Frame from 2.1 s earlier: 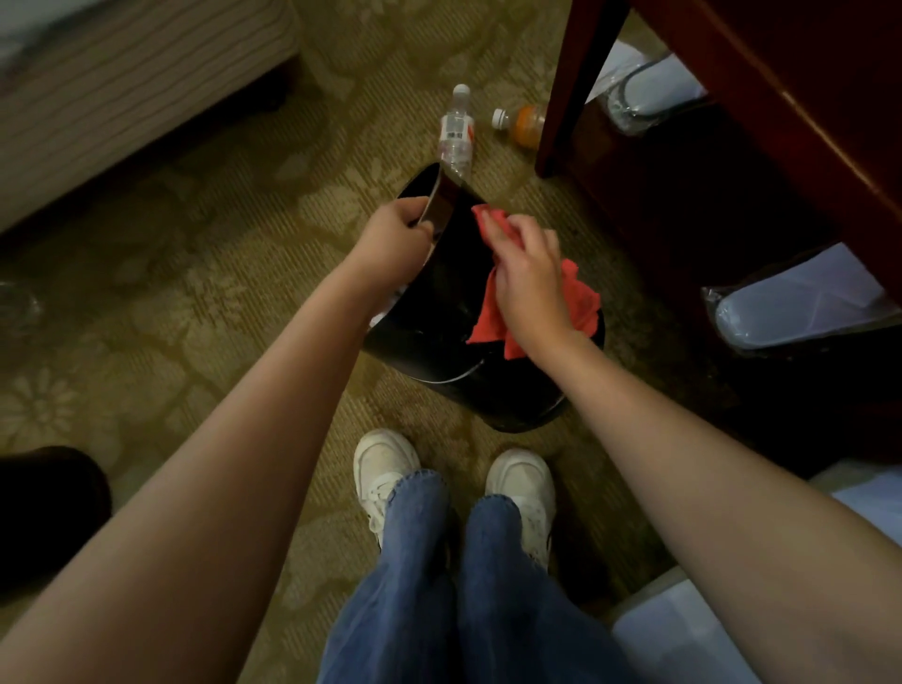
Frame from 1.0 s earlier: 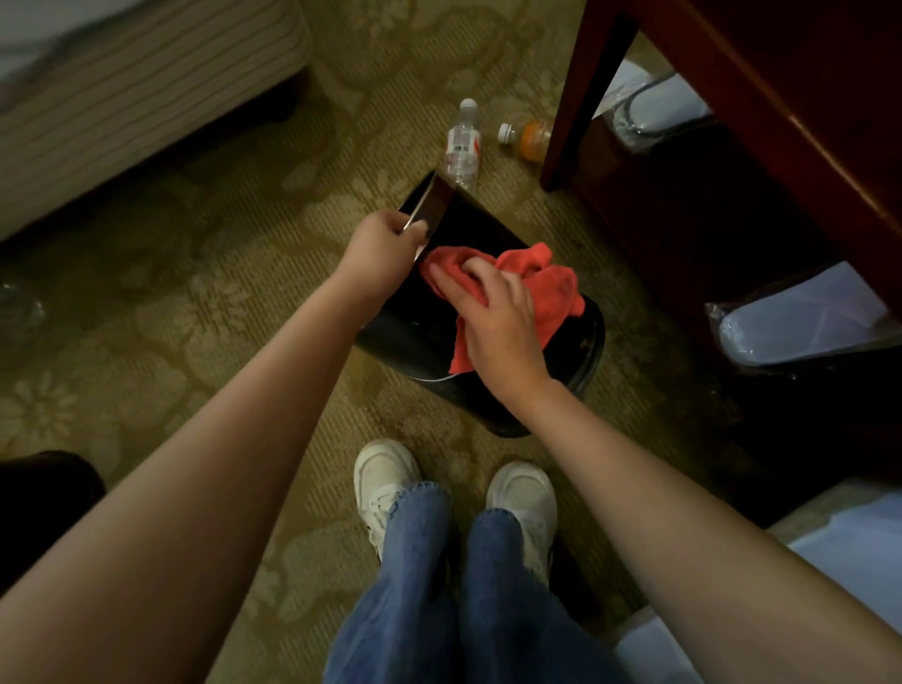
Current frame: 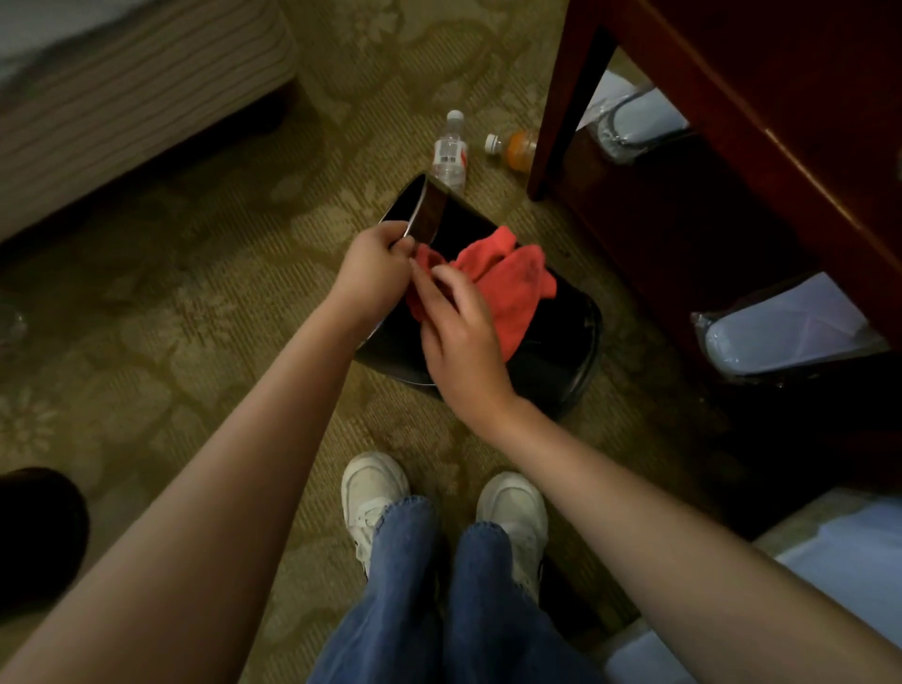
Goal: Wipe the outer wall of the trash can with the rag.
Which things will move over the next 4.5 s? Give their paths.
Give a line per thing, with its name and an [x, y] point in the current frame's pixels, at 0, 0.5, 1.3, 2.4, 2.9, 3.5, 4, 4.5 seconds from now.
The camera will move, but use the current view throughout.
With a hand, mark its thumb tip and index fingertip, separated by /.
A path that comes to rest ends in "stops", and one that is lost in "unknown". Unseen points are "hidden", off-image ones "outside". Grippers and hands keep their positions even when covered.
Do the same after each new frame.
red rag: [490, 285] [511, 271] [504, 275] [514, 297] [552, 314] [533, 311] [534, 331] [561, 351]
left hand: [404, 241]/[432, 244] [398, 237]/[425, 235] [416, 243]/[439, 254] [404, 240]/[432, 234] [418, 236]/[443, 238] [423, 239]/[447, 248] [405, 237]/[425, 228] [411, 236]/[438, 235]
right hand: [431, 310]/[417, 260] [466, 277]/[453, 242] [449, 260]/[442, 238] [457, 283]/[440, 266] [508, 316]/[490, 302] [481, 308]/[465, 295] [480, 344]/[471, 328] [534, 353]/[522, 338]

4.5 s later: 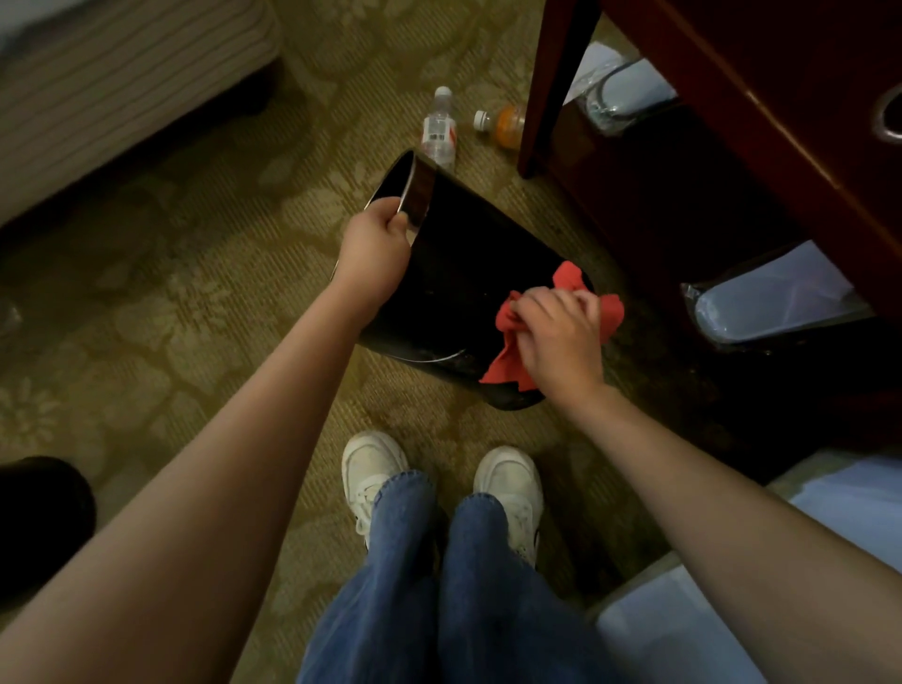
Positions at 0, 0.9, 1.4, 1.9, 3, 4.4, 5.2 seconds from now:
red rag: [550, 322] [483, 283] [491, 277] [493, 290] [498, 286] [488, 322] [475, 284]
left hand: [398, 210]/[425, 209] [374, 228]/[398, 230] [379, 214]/[401, 215] [394, 212]/[420, 217] [411, 206]/[439, 212] [389, 217]/[414, 222] [390, 234]/[388, 177]
right hand: [523, 325]/[511, 311] [424, 275]/[406, 266] [421, 276]/[412, 270] [413, 286]/[408, 273] [464, 239]/[457, 219] [436, 313]/[431, 284] [448, 231]/[436, 201]

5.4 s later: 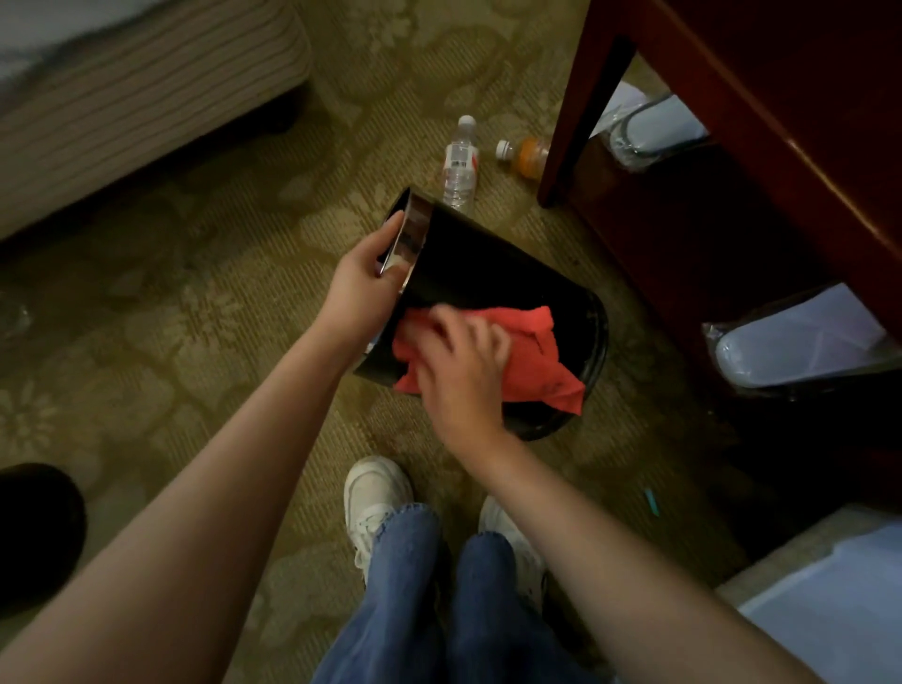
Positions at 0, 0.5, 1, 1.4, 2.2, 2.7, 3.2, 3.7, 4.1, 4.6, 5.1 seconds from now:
red rag: [496, 355] [502, 355] [517, 331] [517, 348] [549, 338] [555, 327] [563, 332] [525, 317] [524, 317] [549, 338] [549, 331]
left hand: [401, 268]/[404, 214] [446, 236]/[453, 188] [440, 245]/[442, 198] [427, 247]/[426, 202] [415, 253]/[418, 205] [408, 251]/[405, 208] [407, 246]/[401, 206] [390, 254]/[386, 214] [413, 247]/[408, 203] [412, 241]/[405, 199] [422, 239]/[414, 196]
right hand: [424, 354]/[409, 325] [452, 338]/[444, 301] [507, 280]/[503, 258] [525, 312]/[519, 292] [519, 286]/[522, 258] [541, 284]/[543, 257] [537, 302]/[537, 269] [480, 299]/[475, 259] [446, 291]/[447, 247] [484, 310]/[470, 277] [489, 300]/[473, 270]

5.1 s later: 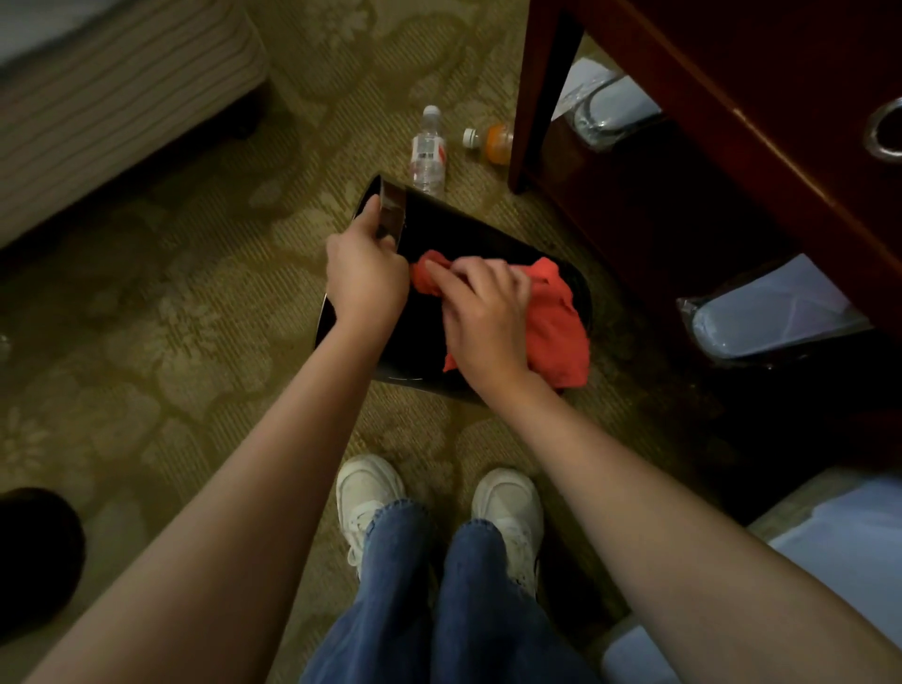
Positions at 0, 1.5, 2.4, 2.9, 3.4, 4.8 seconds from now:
black trash can with chrome rim: [454, 296] [447, 309] [463, 290] [465, 291] [443, 296] [451, 330]
red rag: [514, 319] [535, 345] [516, 303] [548, 328] [527, 323] [601, 262]
left hand: [380, 236]/[369, 192] [350, 260]/[337, 219] [386, 228]/[367, 189] [395, 216]/[377, 194] [371, 287]/[351, 215] [409, 280]/[391, 229]
right hand: [452, 292]/[434, 263] [531, 326]/[524, 298] [430, 269]/[416, 238] [533, 312]/[530, 278] [533, 292]/[526, 261] [583, 215]/[615, 202]

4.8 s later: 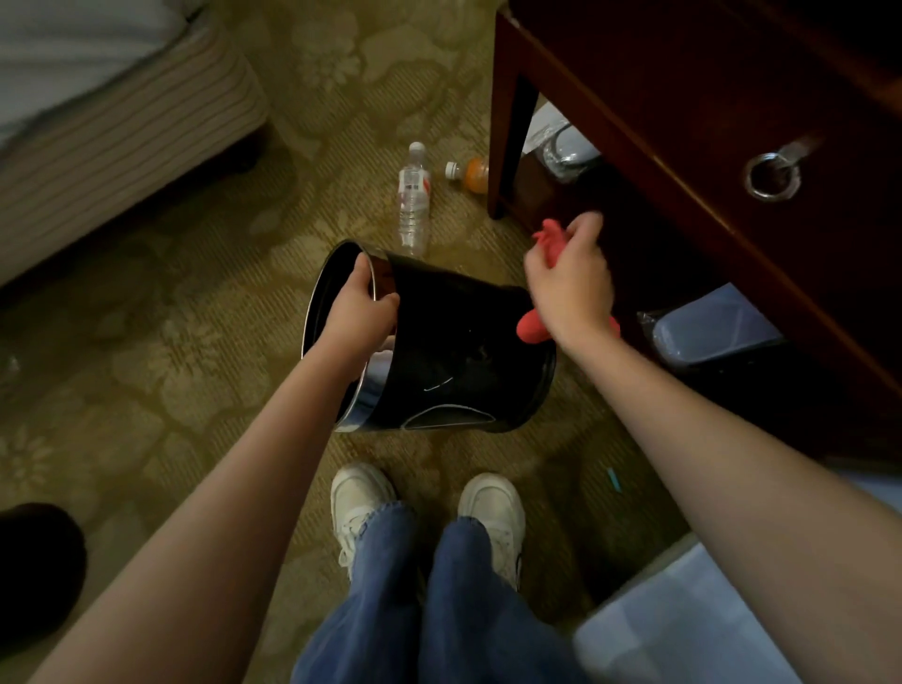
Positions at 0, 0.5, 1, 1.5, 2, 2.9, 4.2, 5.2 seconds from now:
red rag: [557, 282] [485, 339] [504, 356] [508, 351] [474, 329] [412, 318] [445, 337] [443, 332]
left hand: [392, 300]/[376, 256] [378, 310]/[354, 262] [386, 307]/[355, 256] [378, 305]/[353, 257] [411, 295]/[382, 245] [374, 305]/[350, 264] [378, 301]/[344, 254] [401, 297]/[370, 249]
right hand: [539, 242]/[566, 231] [467, 361]/[445, 321] [497, 349]/[502, 315] [500, 345]/[505, 311] [468, 330]/[470, 292] [400, 329]/[406, 293] [442, 324]/[437, 289] [405, 330]/[402, 293]

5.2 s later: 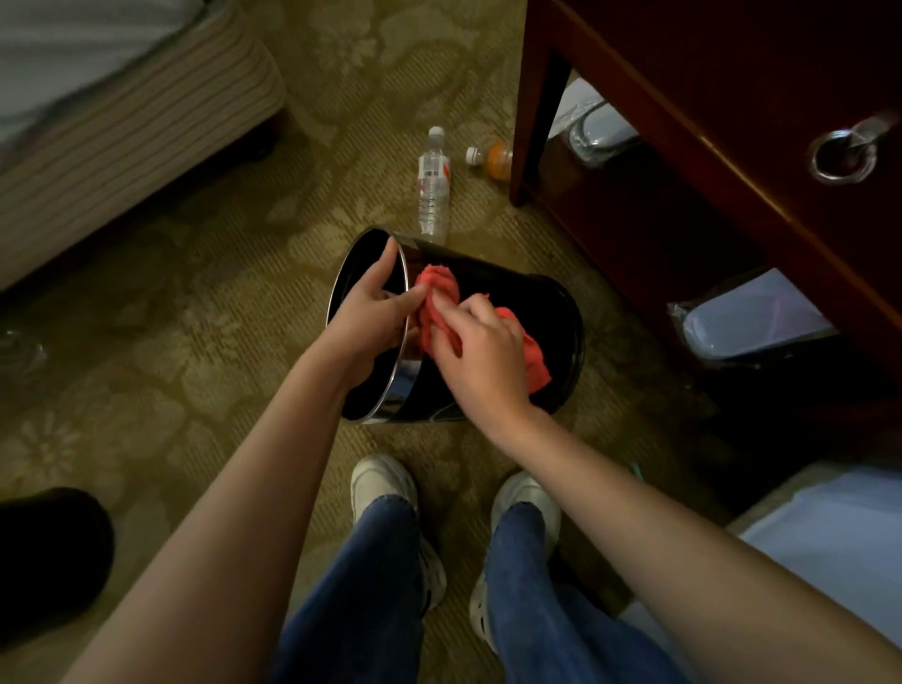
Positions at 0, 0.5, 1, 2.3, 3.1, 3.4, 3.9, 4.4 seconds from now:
red rag: [472, 324] [449, 315] [512, 315] [496, 334] [469, 311] [504, 327] [522, 320] [548, 336]
left hand: [428, 288]/[396, 237] [425, 286]/[396, 237] [417, 287]/[386, 238] [428, 288]/[396, 241] [394, 297]/[370, 250] [415, 295]/[386, 248] [395, 310]/[370, 260] [398, 309]/[373, 259]
right hand: [433, 321]/[430, 283] [439, 328]/[433, 295] [504, 326]/[505, 296] [463, 328]/[459, 288] [470, 319]/[462, 285] [464, 309]/[457, 283] [505, 318]/[499, 302] [530, 332]/[525, 303]

